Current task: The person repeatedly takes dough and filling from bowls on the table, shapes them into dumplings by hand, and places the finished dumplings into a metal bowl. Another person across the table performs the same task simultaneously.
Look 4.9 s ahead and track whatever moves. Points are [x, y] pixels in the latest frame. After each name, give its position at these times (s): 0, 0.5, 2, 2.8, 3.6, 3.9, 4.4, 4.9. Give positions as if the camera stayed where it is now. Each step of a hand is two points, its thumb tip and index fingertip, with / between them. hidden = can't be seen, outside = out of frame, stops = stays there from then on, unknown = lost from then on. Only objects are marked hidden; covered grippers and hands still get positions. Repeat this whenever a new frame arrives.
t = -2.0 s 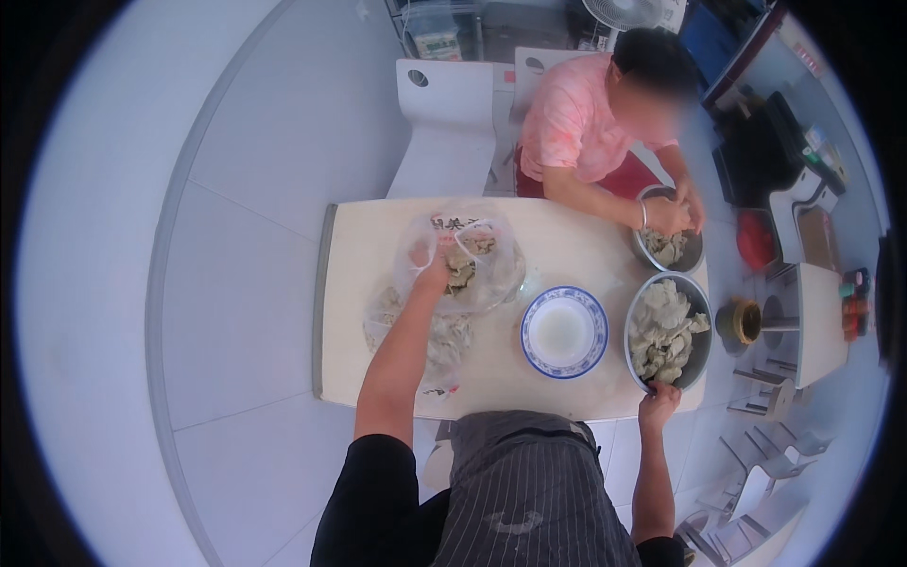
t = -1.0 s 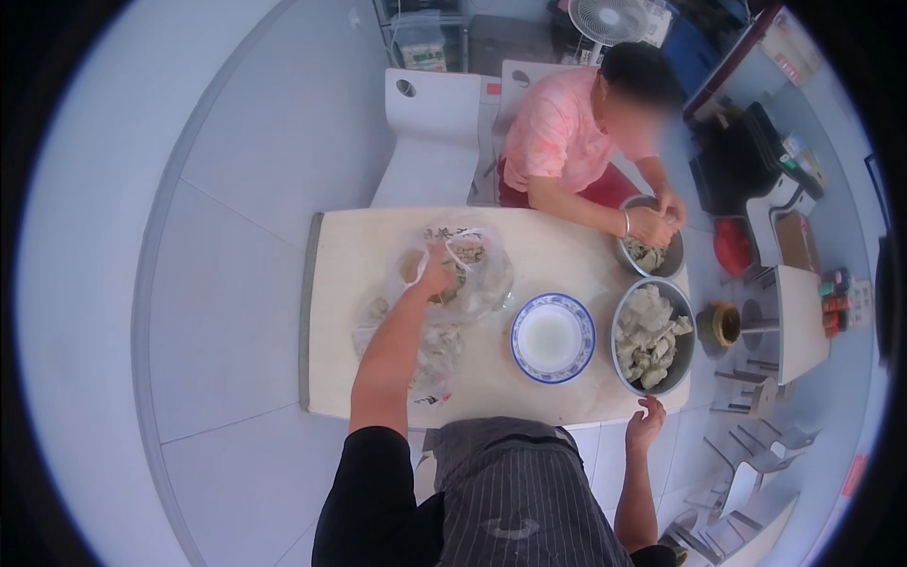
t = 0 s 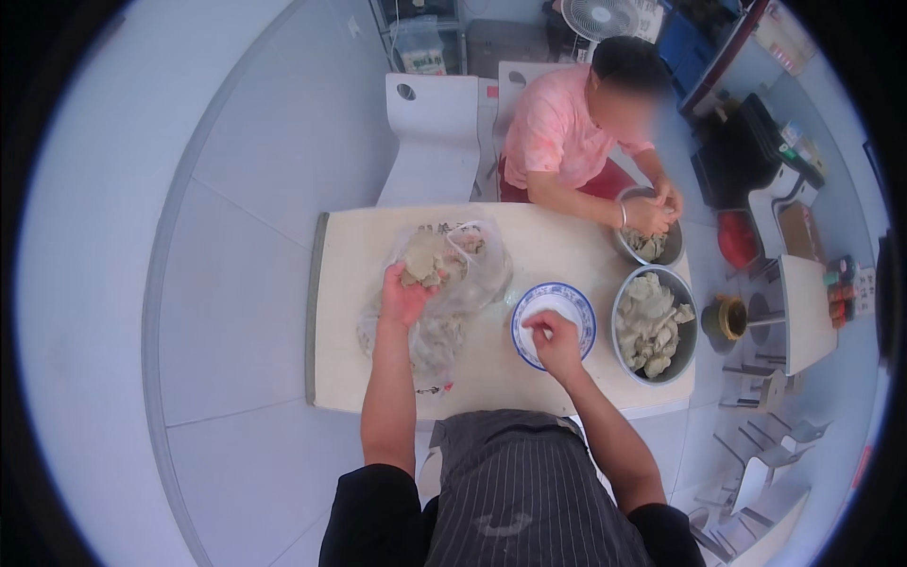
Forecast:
handful of pale dough-like slices: [424, 259] [465, 267] [530, 283] [569, 321] [548, 338] [545, 343] [559, 339] [557, 336]
left hand: [402, 261]/[425, 249] [457, 251]/[460, 242] [548, 285]/[539, 264] [591, 328]/[592, 306] [590, 340]/[589, 338] [584, 343]/[585, 340] [587, 344]/[587, 337] [575, 350]/[580, 344]
right hand: [535, 331]/[529, 323] [471, 235]/[472, 230] [550, 257]/[532, 259] [572, 302]/[560, 298] [509, 329]/[510, 323] [510, 330]/[514, 322] [542, 317]/[529, 316] [546, 310]/[532, 311]

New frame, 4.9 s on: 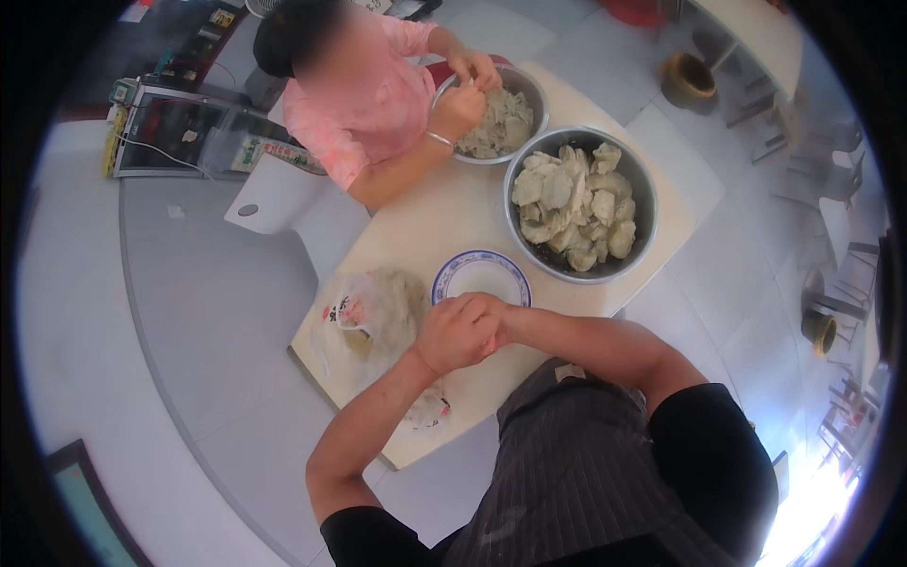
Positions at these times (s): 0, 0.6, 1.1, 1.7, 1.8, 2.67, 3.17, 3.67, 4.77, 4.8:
handful of pale dough-like slices: [472, 326] [470, 319] [466, 297] [474, 316] [477, 316] [474, 329] [468, 324] stops
left hand: [488, 335]/[484, 330] [478, 308]/[474, 307] [463, 284]/[455, 286] [496, 322]/[489, 313] [495, 317]/[491, 313] [485, 317]/[479, 318] [478, 306]/[475, 308] [478, 307]/[474, 308] [487, 317]/[477, 322] [486, 320]/[476, 326]
right hand: [454, 301]/[443, 314] [460, 286]/[449, 301] [480, 267]/[453, 268] [470, 288]/[458, 297] [472, 283]/[458, 291] [459, 301]/[452, 310] [451, 300]/[443, 309] [453, 305]/[446, 311] [461, 281]/[443, 301] [462, 280]/[443, 303]

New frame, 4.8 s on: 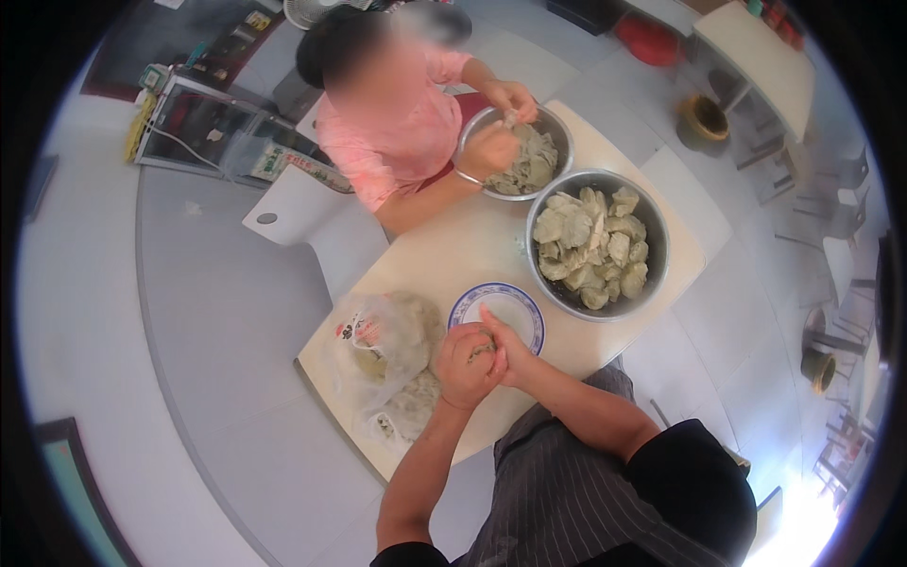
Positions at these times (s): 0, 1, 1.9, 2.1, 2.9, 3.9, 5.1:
handful of pale dough-like slices: [482, 352] [484, 356] [486, 355] [485, 356] [485, 353] [478, 359] [609, 279]
left hand: [501, 349]/[491, 355] [497, 342]/[490, 346] [502, 336]/[495, 339] [501, 334]/[496, 338] [496, 332]/[494, 338] [491, 345]/[485, 350] [579, 271]/[573, 262]
right hand: [480, 310]/[459, 330] [468, 326]/[462, 333] [466, 337]/[461, 339] [465, 333]/[460, 337] [471, 336]/[466, 344] [462, 342]/[460, 346] [620, 232]/[616, 221]

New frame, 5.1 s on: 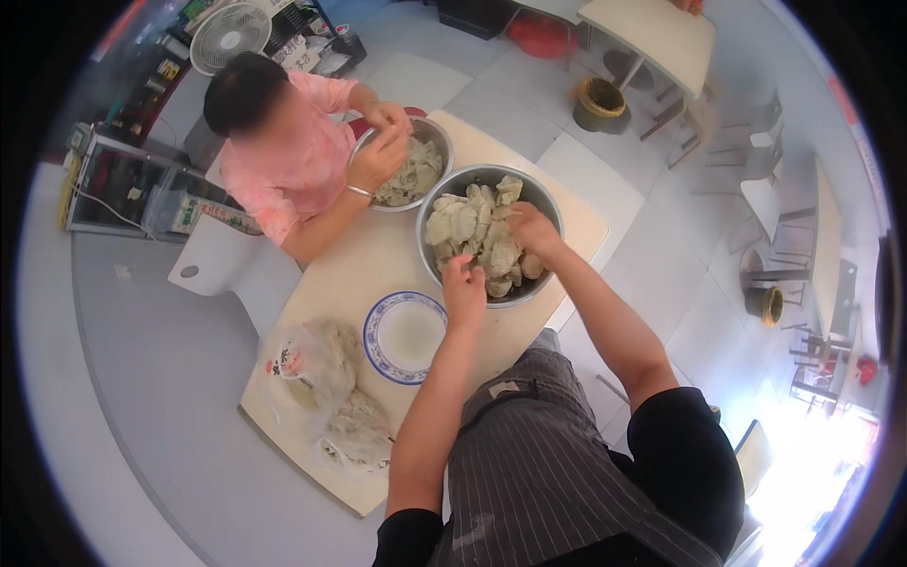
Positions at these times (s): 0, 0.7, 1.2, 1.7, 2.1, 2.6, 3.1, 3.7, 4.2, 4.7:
handful of pale dough-like slices: hidden hidden hidden hidden [337, 340] [331, 338] [336, 339] [315, 366] [310, 388] [297, 394]
left hand: [476, 267]/[470, 259] [317, 381]/[314, 372] [341, 391]/[331, 376] [364, 344]/[337, 316] [351, 344]/[333, 329] [348, 337]/[339, 336] [353, 333]/[340, 327] [301, 373]/[304, 371] [306, 397]/[303, 388] [285, 394]/[277, 391]
right hand: [512, 221]/[507, 212] [459, 293]/[450, 290] [462, 339]/[451, 341] [449, 354]/[439, 357] [465, 345]/[456, 348] [454, 347]/[445, 352] [466, 351]/[457, 355] [439, 364]/[431, 368] [325, 383]/[311, 365] [281, 386]/[282, 379]

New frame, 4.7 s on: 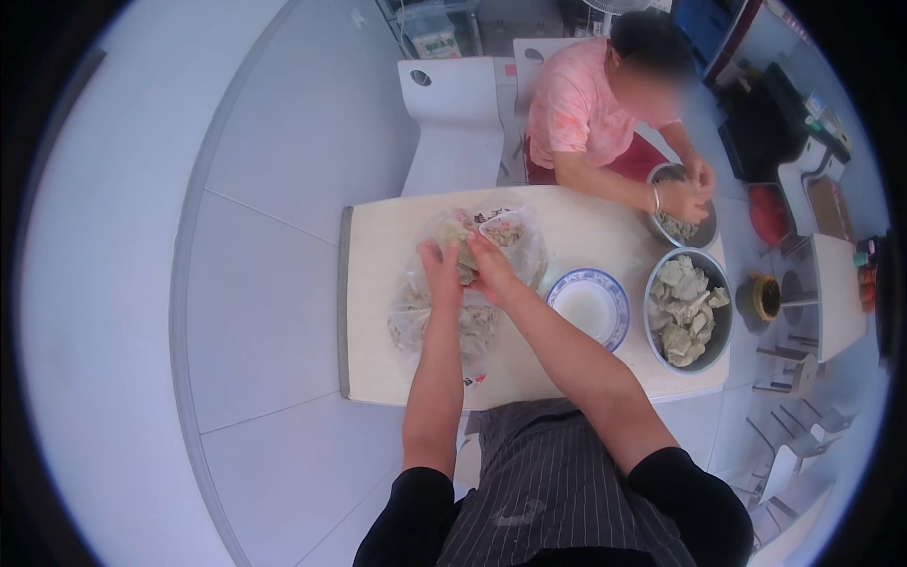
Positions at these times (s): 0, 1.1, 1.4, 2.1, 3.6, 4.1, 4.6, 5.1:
handful of pale dough-like slices: [459, 255] [592, 300] [589, 316] [579, 329] [571, 294] [592, 298] [586, 333] [587, 331]
left hand: [449, 244]/[437, 234] [612, 299]/[609, 280] [605, 316]/[604, 301] [600, 326]/[603, 323] [599, 299]/[592, 293] [606, 298]/[604, 285] [606, 339]/[614, 323] [607, 330]/[611, 322]
right hand: [467, 236]/[459, 231] [609, 293]/[595, 288] [604, 300]/[587, 299] [568, 311]/[566, 310] [572, 288]/[565, 293] [610, 277]/[587, 274] [591, 294]/[572, 296] [586, 304]/[578, 309]

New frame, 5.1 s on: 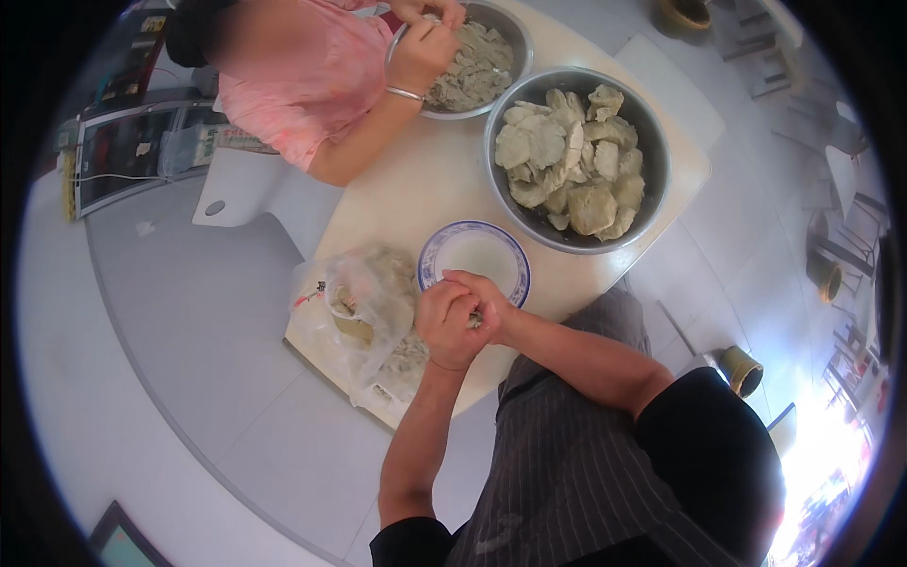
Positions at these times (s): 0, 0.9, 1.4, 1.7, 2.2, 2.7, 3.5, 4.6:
handful of pale dough-like slices: [471, 315] [461, 306] [467, 293] [473, 281] [477, 316] [466, 309] [455, 309] [451, 309]
left hand: [484, 303]/[475, 301] [469, 292]/[466, 299] [474, 278]/[475, 284] [490, 276]/[479, 261] [494, 307]/[485, 308] [480, 296]/[474, 303] [469, 290]/[466, 299] [467, 288]/[463, 298]
right hand: [460, 271]/[453, 290] [441, 279]/[441, 289] [448, 266]/[440, 276] [465, 252]/[456, 263] [453, 278]/[449, 288] [450, 277]/[447, 287] [440, 275]/[433, 286] [438, 277]/[429, 289]

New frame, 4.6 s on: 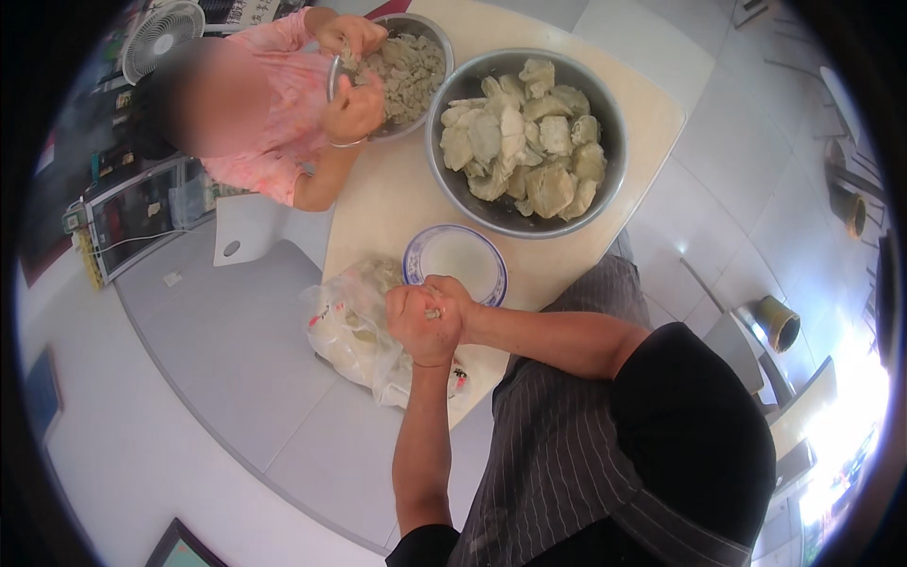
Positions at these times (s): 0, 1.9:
left hand: [434, 293]/[431, 303] [367, 338]/[361, 332]
right hand: [422, 282]/[416, 294] [391, 331]/[383, 334]

